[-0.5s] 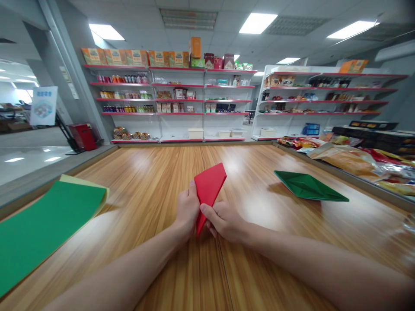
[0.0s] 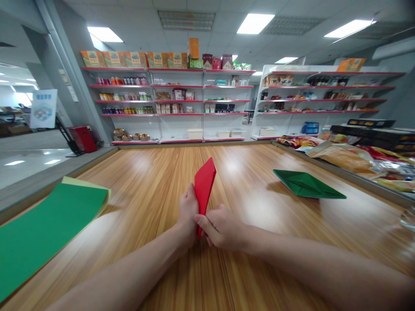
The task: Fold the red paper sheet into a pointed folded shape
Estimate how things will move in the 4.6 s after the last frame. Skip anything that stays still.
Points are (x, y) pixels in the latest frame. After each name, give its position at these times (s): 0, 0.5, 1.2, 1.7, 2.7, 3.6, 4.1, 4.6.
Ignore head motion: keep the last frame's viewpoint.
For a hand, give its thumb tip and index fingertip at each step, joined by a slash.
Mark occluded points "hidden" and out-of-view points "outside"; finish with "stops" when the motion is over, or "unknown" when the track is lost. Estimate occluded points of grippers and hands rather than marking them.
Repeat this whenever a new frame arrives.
folded red paper: (205, 188) (202, 185) (217, 197) (200, 187) (207, 190) (205, 195) stops
left hand: (196, 181)/(199, 201) (195, 181)/(199, 199) (207, 185)/(204, 203) (192, 183)/(195, 202) (202, 181)/(201, 197) stops
right hand: (196, 216)/(207, 242) (196, 227)/(207, 242) (201, 246)/(212, 254) (202, 240)/(214, 250) (203, 203)/(215, 227) (211, 189)/(217, 212) (218, 181)/(220, 203) (209, 199)/(210, 216)

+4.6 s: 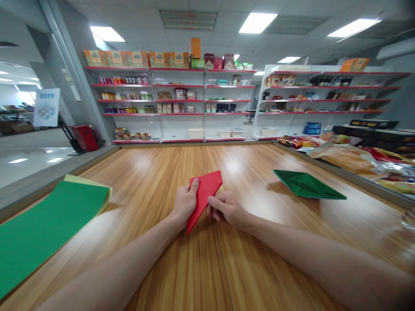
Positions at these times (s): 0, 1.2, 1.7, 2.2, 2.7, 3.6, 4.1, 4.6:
folded red paper: (204, 193) (210, 189) (206, 182) (202, 175) (197, 176) (197, 176) (200, 177) (206, 179)
right hand: (209, 198)/(210, 215) (207, 210)/(209, 225) (208, 204)/(212, 223) (204, 211)/(211, 229) (204, 213)/(211, 228) (211, 208)/(215, 223) (213, 208)/(220, 222) (215, 201)/(220, 215)

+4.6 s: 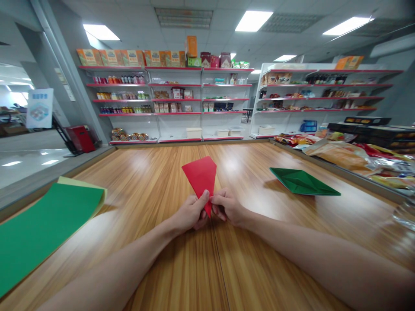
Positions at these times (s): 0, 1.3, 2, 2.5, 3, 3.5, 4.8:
folded red paper: (202, 178) (205, 184) (206, 184) (207, 186) (206, 186) (206, 185) (206, 181)
left hand: (209, 190)/(203, 217) (208, 190)/(207, 210) (206, 187)/(208, 195) (206, 189)/(207, 195) (206, 188)/(207, 194) (206, 188)/(207, 196) (211, 192)/(212, 218)
right hand: (211, 200)/(216, 214) (213, 193)/(219, 206) (214, 188)/(219, 202) (213, 184)/(216, 203) (219, 176)/(220, 196) (212, 185)/(216, 206) (210, 188)/(216, 210)

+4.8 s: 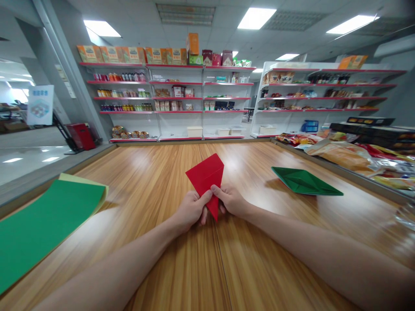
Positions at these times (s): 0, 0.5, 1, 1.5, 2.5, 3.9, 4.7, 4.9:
folded red paper: (207, 179) (204, 178) (201, 187) (202, 189) (205, 186) (214, 176) (213, 180) (213, 180)
left hand: (213, 190)/(213, 216) (202, 179)/(204, 199) (192, 178)/(196, 198) (194, 177)/(198, 201) unknown
right hand: (212, 186)/(218, 208) (203, 201)/(217, 227) (195, 234)/(205, 246) (194, 242)/(203, 247) (201, 199)/(211, 224) (215, 181)/(228, 195) (224, 173)/(236, 185) (224, 173)/(233, 185)

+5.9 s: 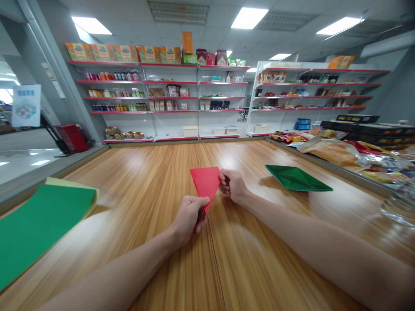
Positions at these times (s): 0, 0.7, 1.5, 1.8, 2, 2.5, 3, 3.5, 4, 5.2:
folded red paper: (206, 183) (202, 187) (198, 176) (198, 174) (198, 175) (199, 174) (198, 175) (197, 176) (191, 172) (187, 172)
left hand: (210, 195)/(204, 215) (204, 187)/(203, 205) (203, 187)/(199, 203) (202, 187)/(199, 201) (201, 187)/(198, 201) (201, 184)/(199, 202) (205, 186)/(200, 201) (199, 183)/(202, 200) (191, 180)/(194, 197) (178, 174)/(188, 191)
right hand: (222, 170)/(225, 180) (215, 174)/(217, 185) (201, 189)/(202, 206) (200, 190)/(201, 207) (201, 192)/(203, 207) (200, 192)/(204, 208) (201, 191)/(203, 207) (197, 205)/(206, 220) (195, 205)/(202, 225) (192, 201)/(205, 225)

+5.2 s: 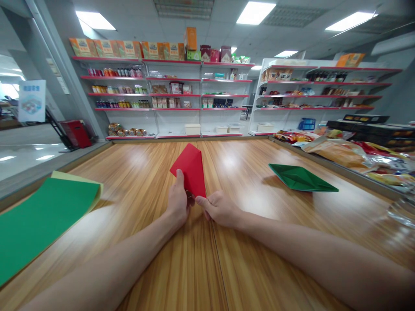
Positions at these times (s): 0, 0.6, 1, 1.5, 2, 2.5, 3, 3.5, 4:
folded red paper: (191, 169) (188, 164) (186, 166) (189, 166) (191, 167) (202, 174) (205, 180) (212, 170) (211, 172)
left hand: (182, 171)/(191, 188) (200, 177)/(201, 192) (198, 177)/(199, 188) (200, 178)/(200, 188) (201, 178)/(199, 190) (201, 178)/(204, 193) (197, 176)/(202, 191) (215, 186)/(210, 205) (210, 185)/(201, 204)
right hand: (195, 198)/(207, 222) (198, 189)/(207, 213) (198, 191)/(207, 214) (199, 198)/(211, 216) (201, 194)/(213, 218) (200, 197)/(209, 218) (200, 198)/(206, 218) (210, 178)/(214, 198) (213, 178)/(219, 196)

